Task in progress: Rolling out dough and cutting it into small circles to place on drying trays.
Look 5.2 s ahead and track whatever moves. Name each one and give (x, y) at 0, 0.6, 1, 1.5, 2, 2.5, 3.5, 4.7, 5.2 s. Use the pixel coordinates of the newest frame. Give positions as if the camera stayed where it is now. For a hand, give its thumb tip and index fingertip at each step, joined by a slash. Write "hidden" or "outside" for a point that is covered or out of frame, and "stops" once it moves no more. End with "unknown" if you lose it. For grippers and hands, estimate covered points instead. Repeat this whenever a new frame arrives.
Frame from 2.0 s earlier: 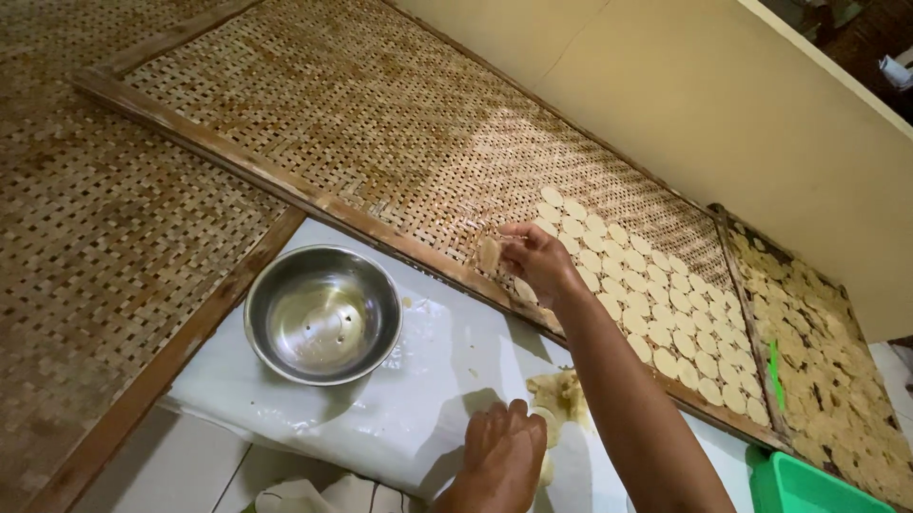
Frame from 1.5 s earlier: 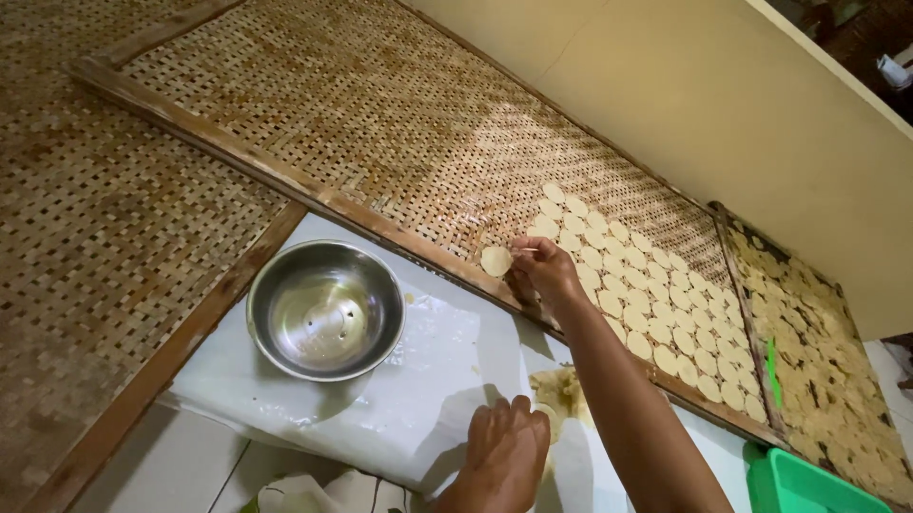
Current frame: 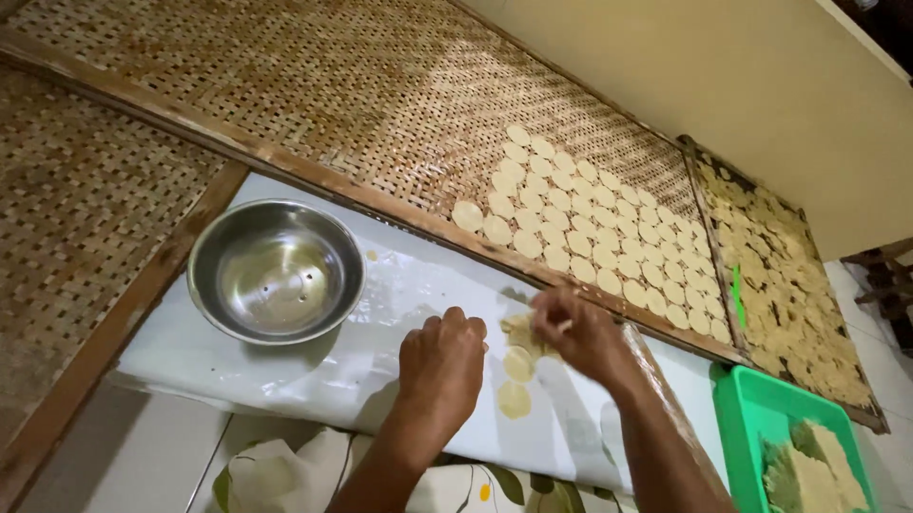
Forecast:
thin dough circle: (514, 399) (510, 389) (519, 364) (475, 219) (462, 191) (473, 196) stops
left hand: (480, 343)/(474, 347) (488, 351)/(478, 352) (484, 352)/(474, 349) (480, 358)/(475, 355) (480, 362)/(475, 360) (479, 367)/(474, 365) (468, 370)/(470, 361) stops
right hand: (535, 321)/(538, 310) (504, 408)/(499, 371) (540, 378)/(530, 350) (495, 209)/(487, 195) (482, 193)/(481, 179) (494, 196)/(490, 185) (488, 190)/(483, 180) (486, 195)/(483, 183) (495, 204)/(478, 184)

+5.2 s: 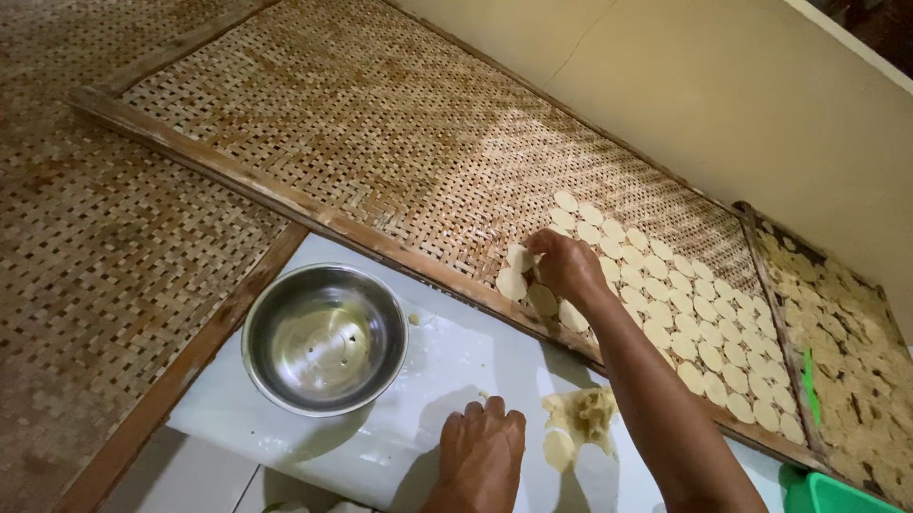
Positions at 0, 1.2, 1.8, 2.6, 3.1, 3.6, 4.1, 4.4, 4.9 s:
thin dough circle: (559, 449) (556, 438) (579, 421) (570, 401) (578, 386) (508, 216) (525, 228) stops
left hand: (510, 449)/(508, 444) (531, 438)/(520, 439) (514, 435)/(530, 416) (546, 409)/(543, 350) (518, 417)/(516, 333) (517, 408)/(518, 326) (514, 405)/(515, 326) (516, 409)/(516, 328) (516, 410)/(521, 332)
right hand: (543, 266)/(526, 245) (558, 463)/(560, 430) (592, 423)/(581, 388) (608, 402)/(594, 369) (595, 377)/(583, 349) (539, 208)/(529, 196) (552, 226)/(543, 214) (551, 231)/(543, 218) (545, 232)/(541, 221)

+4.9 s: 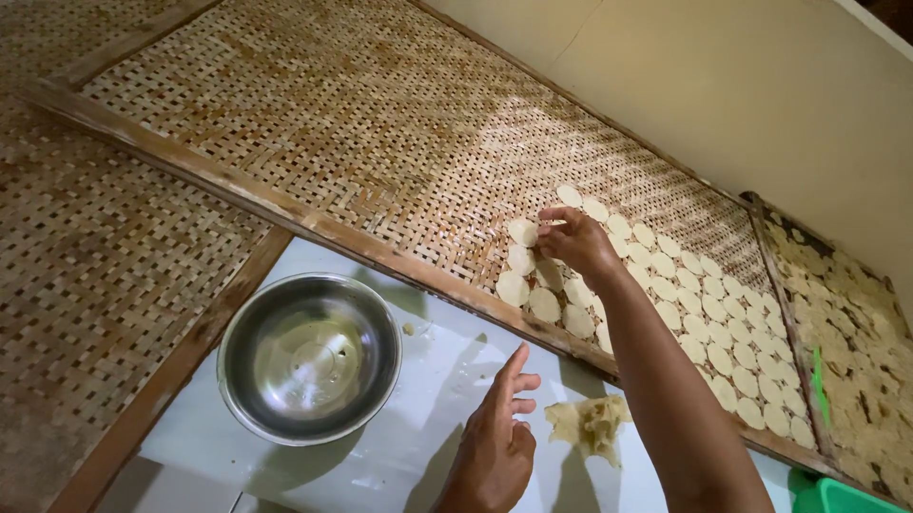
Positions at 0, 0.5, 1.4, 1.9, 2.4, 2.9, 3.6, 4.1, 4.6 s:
plastic-wrapped wooden rolling pin: outside outside outside outside outside outside (723, 508) (627, 413) (635, 415)
left hand: (515, 436)/(520, 348) (515, 437)/(528, 354) (555, 418)/(546, 404) (550, 421)/(548, 393) (557, 429)/(561, 401) (576, 431)/(572, 431) (681, 416)/(706, 377) (580, 352)/(597, 296) (592, 371)/(616, 325)
right hand: (545, 233)/(540, 220) (551, 228)/(546, 216) (601, 262)/(580, 235) (693, 463)/(682, 441) (695, 512)/(717, 481) (747, 498)/(763, 476) (667, 508)/(681, 439) (634, 382)/(625, 381) (652, 396)/(656, 374)

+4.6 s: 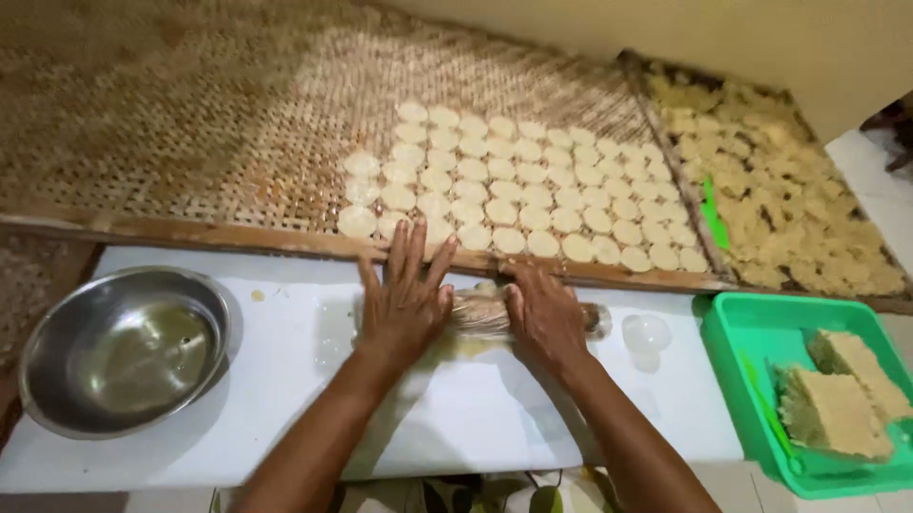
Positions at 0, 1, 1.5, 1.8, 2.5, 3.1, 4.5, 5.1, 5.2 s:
plastic-wrapped wooden rolling pin: (482, 313) (485, 335) (487, 369) (481, 367) (480, 322) (485, 326) (481, 338) (486, 340) (486, 346)
left hand: (448, 289)/(450, 237) (449, 317)/(441, 262) (450, 408)/(439, 347) (413, 376)/(435, 330) (452, 276)/(450, 213) (444, 279)/(439, 225) (444, 283)/(440, 232) (438, 311)/(410, 268) (437, 323)/(407, 288)
right hand: (512, 290)/(514, 268) (520, 308)/(519, 260) (523, 389)/(540, 338) (516, 399)/(517, 343) (524, 279)/(525, 241) (518, 275)/(515, 235) (530, 289)/(534, 248) (518, 293)/(509, 251) (519, 299)/(507, 258)

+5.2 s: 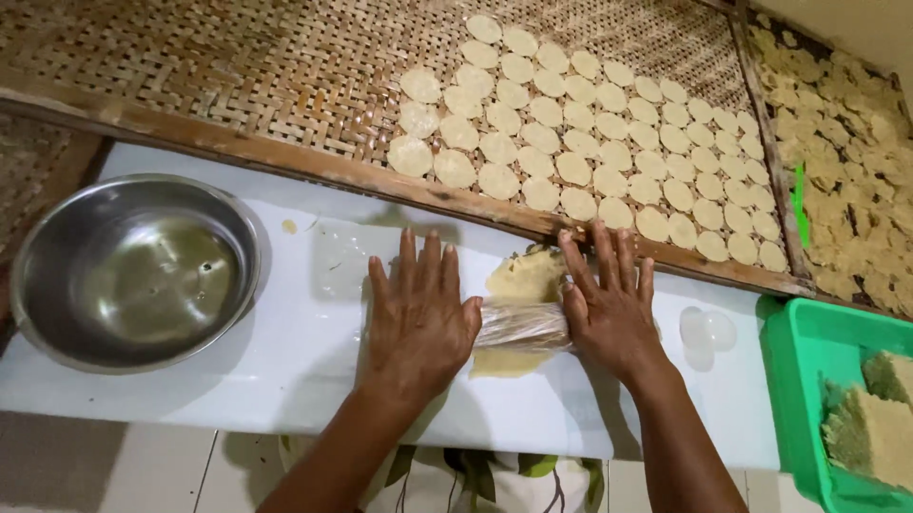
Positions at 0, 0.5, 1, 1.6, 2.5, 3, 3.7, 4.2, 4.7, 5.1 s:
plastic-wrapped wooden rolling pin: (514, 325) (518, 379) (517, 345) (519, 298) (524, 374) (522, 353) (522, 338) (506, 386) (504, 462) (513, 379)
left hand: (476, 302)/(446, 252) (471, 403)/(448, 335) (492, 298)/(484, 236) (476, 257)/(486, 193) (482, 384)/(467, 317) (497, 312)/(504, 250) (479, 304)/(461, 250) (454, 401)/(435, 335) (449, 511)/(435, 428) (487, 344)/(464, 277)
right hand: (570, 287)/(567, 237) (586, 359)/(582, 306) (594, 319)/(597, 276) (542, 233)/(547, 181) (578, 346)/(576, 295) (586, 331)/(597, 284) (568, 305)/(562, 256) (561, 373)/(554, 323) (542, 486)/(571, 427) (555, 366)/(566, 313)

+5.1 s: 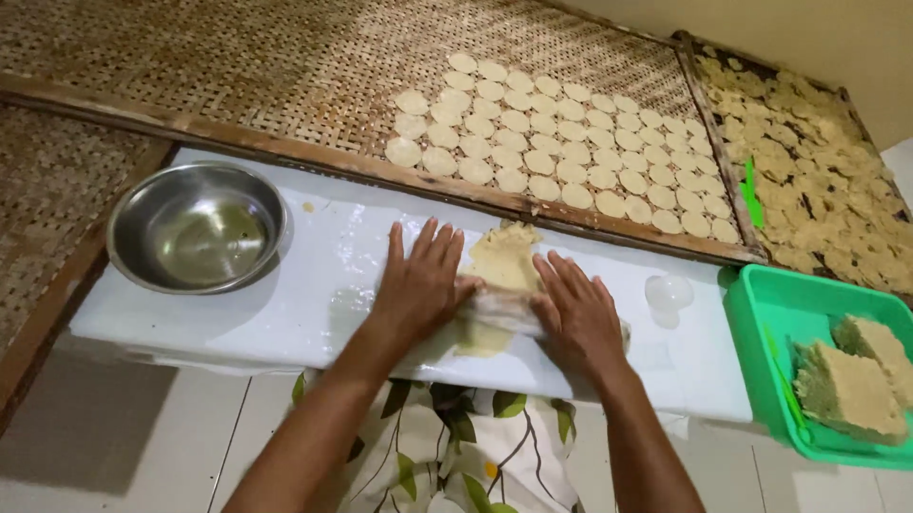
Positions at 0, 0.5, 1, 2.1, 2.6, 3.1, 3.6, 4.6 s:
plastic-wrapped wooden rolling pin: (502, 312) (512, 265) (469, 230) (494, 306) (494, 297) (487, 329) (490, 265) (489, 334)
small piece of yellow dough: (501, 274) (501, 274) (487, 286) (496, 258) stops
left hand: (476, 282)/(454, 231) (453, 290)/(452, 238) (408, 274)/(391, 215) (473, 297)/(461, 241) (456, 263)/(448, 214) (451, 320)/(431, 268) (459, 202)/(459, 148) (465, 363)/(445, 295)
right hand: (536, 299)/(541, 257) (487, 361)/(486, 335) (483, 338)/(474, 313) (549, 282)/(538, 253) (534, 265)/(524, 232) (537, 317)/(533, 277) (535, 221)/(528, 188) (538, 344)/(549, 290)

